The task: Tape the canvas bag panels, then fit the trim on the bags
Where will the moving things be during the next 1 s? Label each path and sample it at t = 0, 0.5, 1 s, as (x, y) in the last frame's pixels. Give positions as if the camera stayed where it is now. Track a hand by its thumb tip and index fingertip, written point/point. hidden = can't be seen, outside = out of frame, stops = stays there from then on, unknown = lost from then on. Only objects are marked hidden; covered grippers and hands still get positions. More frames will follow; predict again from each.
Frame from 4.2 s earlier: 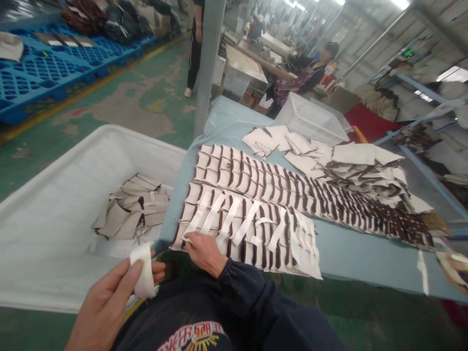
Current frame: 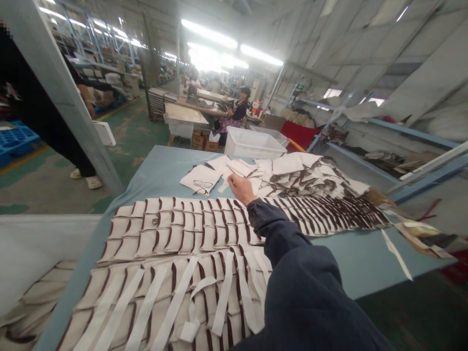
strip of white tape: (224, 185) (226, 213) (232, 223)
right hand: (225, 186)/(228, 181) (224, 231)/(225, 224) (225, 256)/(221, 249)

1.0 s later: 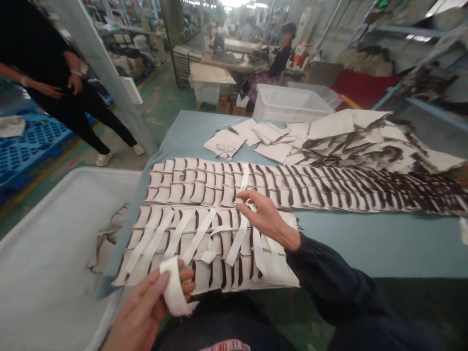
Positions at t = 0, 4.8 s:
roll of white tape: (175, 287) (133, 275)
left hand: (173, 270)/(180, 266) (125, 263)/(144, 260)
right hand: (235, 208)/(232, 201) (210, 204)/(209, 198)

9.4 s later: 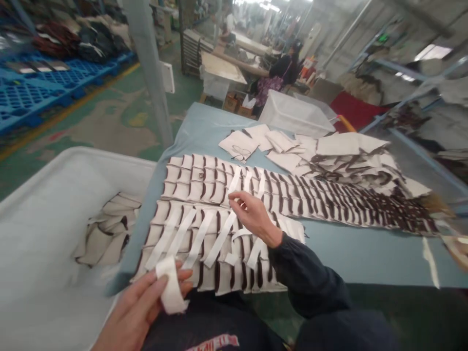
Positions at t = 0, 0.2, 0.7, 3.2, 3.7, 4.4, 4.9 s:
roll of white tape: hidden (160, 286) (159, 304) hidden hidden (144, 282) (134, 303)
strip of white tape: hidden hidden hidden (236, 141) (221, 172) (217, 180) (217, 180)
right hand: (230, 203)/(227, 201) (194, 271)/(186, 264) (169, 313)/(160, 314) (230, 141)/(234, 139) (219, 183)/(220, 179) (173, 263)/(165, 257) (144, 315)/(126, 317)

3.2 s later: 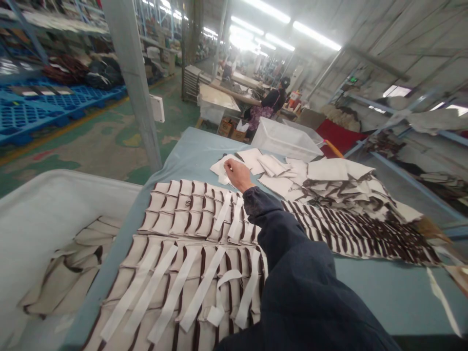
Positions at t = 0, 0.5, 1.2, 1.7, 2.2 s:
strip of white tape: (227, 168) (211, 199) (205, 209) stops
right hand: (221, 168)/(225, 166) (208, 212)/(210, 206) outside/(108, 350) outside outside

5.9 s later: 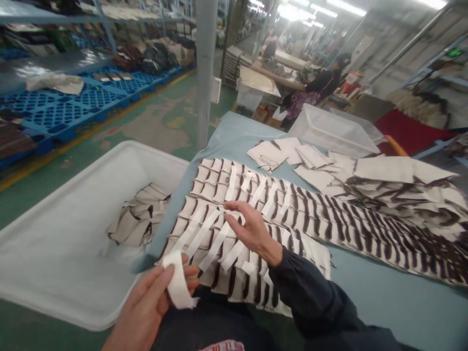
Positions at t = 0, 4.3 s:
right hand: (226, 214)/(223, 208) (215, 190)/(217, 185)

